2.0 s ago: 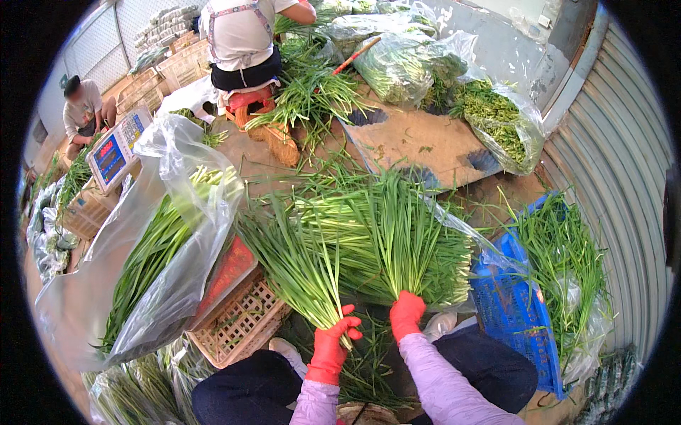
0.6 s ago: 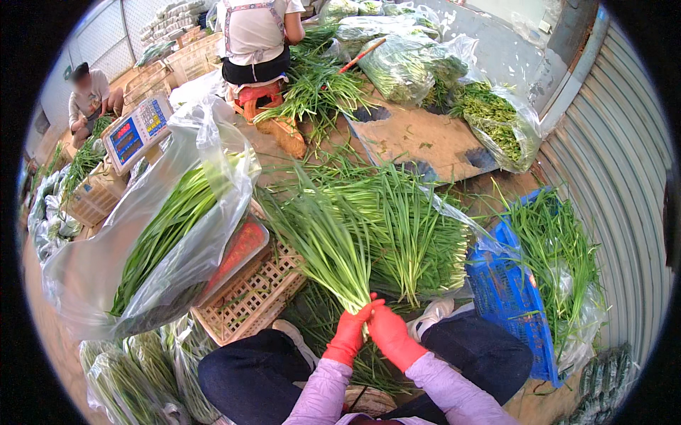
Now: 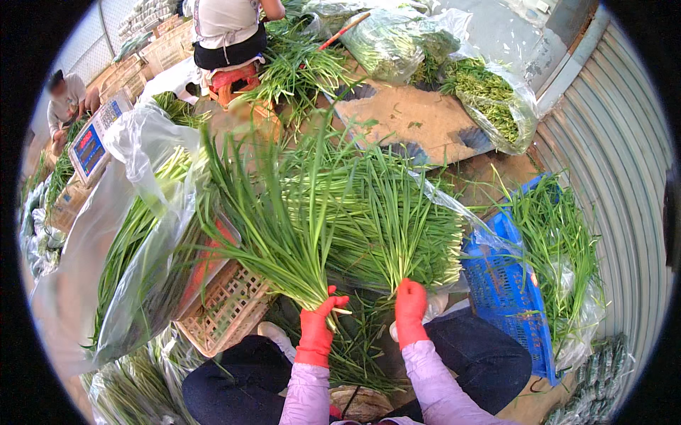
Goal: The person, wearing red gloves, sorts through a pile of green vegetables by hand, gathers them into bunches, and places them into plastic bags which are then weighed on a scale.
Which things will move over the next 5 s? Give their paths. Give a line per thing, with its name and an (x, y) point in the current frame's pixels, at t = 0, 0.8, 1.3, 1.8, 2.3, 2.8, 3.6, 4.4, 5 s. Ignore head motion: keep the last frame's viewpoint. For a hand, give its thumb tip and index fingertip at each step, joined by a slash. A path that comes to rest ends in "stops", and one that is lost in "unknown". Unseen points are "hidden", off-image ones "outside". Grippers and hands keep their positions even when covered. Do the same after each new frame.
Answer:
large bunch of green chives: (282, 242) (301, 248) (319, 281) (338, 287) (337, 282) (343, 277) (353, 251) (389, 255) (379, 269)
small bunch of green chives: (397, 228) (441, 223) (426, 286) hidden hidden hidden hidden hidden hidden
left hand: (339, 300)/(336, 287) (349, 307)/(347, 283) (365, 330)/(368, 320) (376, 346)/(378, 334) (368, 355)/(365, 337) (362, 347)/(366, 339) (345, 350)/(340, 322) (364, 306)/(338, 262) (315, 250)/(310, 244)
right hand: (390, 284)/(399, 285) (443, 260)/(428, 271) (407, 318)/(402, 319) (369, 369)/(370, 353) (367, 260)/(361, 244) (598, 198)/(600, 202) (359, 316)/(333, 319) (366, 344)/(360, 317) (371, 354)/(363, 329)

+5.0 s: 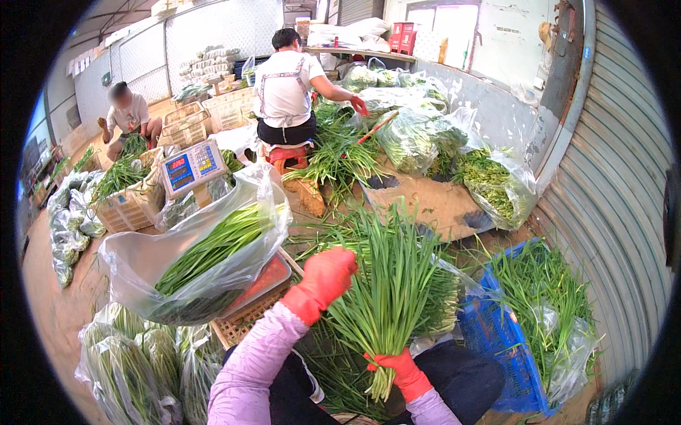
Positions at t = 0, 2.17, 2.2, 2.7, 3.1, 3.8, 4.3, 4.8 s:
clear plastic bag of chives: (208, 250) (186, 261) (187, 259) (187, 255) (192, 256) (189, 247) (200, 283) (219, 271)
left hand: (351, 270)/(348, 267) (106, 256)/(111, 245) (107, 256)/(112, 247) (135, 307)/(104, 283) (134, 234)/(148, 235) (93, 193)/(111, 192) (206, 262)/(226, 257) (222, 242)/(225, 236)
right hand: (376, 360)/(373, 342) (242, 181)/(239, 163) (248, 176)/(247, 156) (280, 206)/(305, 181) (249, 148)/(243, 155) (264, 118)/(241, 128) (219, 222)/(206, 231) (265, 224)/(265, 230)

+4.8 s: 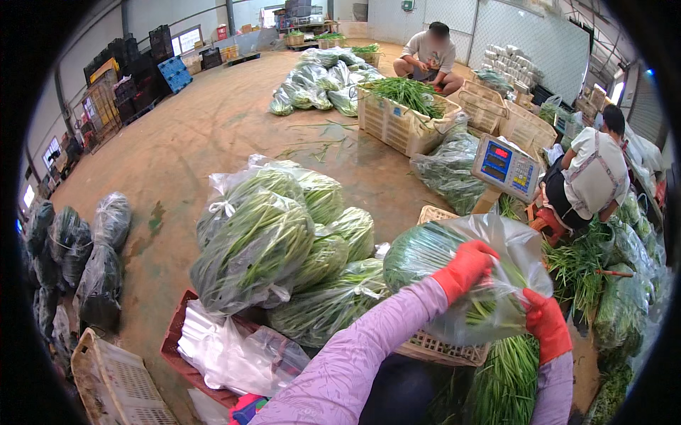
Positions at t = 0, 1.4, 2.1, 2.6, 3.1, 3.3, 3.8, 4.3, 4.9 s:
clear plastic bag of chives: (463, 276) (470, 278) (465, 284) (467, 306) (347, 120) (268, 127) (208, 172) stops
empty clear plastic bag: hidden hidden hidden hidden hidden hidden (282, 363) (364, 278) (561, 387)
left hand: (493, 262)/(497, 259) (495, 299)/(499, 296) (462, 273)/(468, 249) (475, 307)/(481, 290) (285, 40)/(281, 39) (239, 117)/(224, 99) (276, 362)/(258, 335) (357, 253)/(366, 245) (590, 359)/(609, 353)
right hand: (534, 290)/(528, 292) (506, 290)/(508, 270) (528, 363)/(527, 351) (519, 395)/(514, 387) (512, 388)/(508, 383) (505, 388)/(502, 383) (503, 391)/(499, 392) (495, 397)/(492, 390) outside/(545, 403)

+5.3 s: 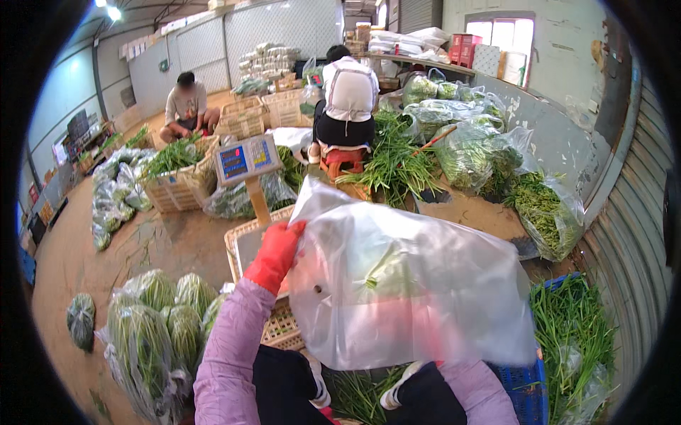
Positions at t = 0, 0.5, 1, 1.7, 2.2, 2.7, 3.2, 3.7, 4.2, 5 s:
empty clear plastic bag: (404, 282) (351, 309) (351, 305) (346, 323) (341, 312) (359, 318) (349, 331) (380, 297) (367, 290) (347, 135)
left hand: (296, 225)/(297, 234) (274, 266)/(273, 275) (277, 270)/(277, 277) (281, 289)/(264, 267) (376, 332)/(372, 335) (303, 298)/(325, 317) (341, 325)/(347, 326) (277, 317)/(276, 311) (299, 278)/(283, 227) (242, 218)/(242, 201)
right hand: (428, 282)/(396, 288) (456, 312)/(388, 307) (445, 293)/(395, 298) (411, 306)/(405, 310) (358, 338)/(369, 334) (412, 311)/(420, 309) (343, 346)/(352, 341) (525, 248)/(530, 246) (470, 268)/(459, 273) (438, 227)/(434, 208)

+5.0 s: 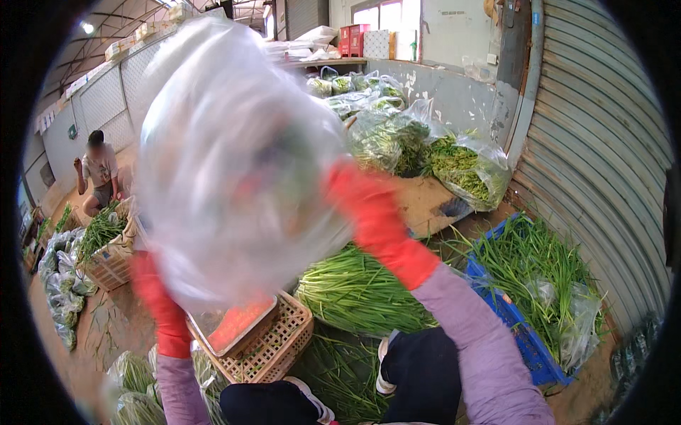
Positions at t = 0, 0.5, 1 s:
empty clear plastic bag: (243, 165) (245, 290) (221, 290)
left hand: (178, 274)/(172, 258) (155, 291)/(152, 277) (172, 316)/(154, 307)
right hand: (354, 223)/(345, 206) (281, 205)/(285, 204) (264, 251)/(265, 235)

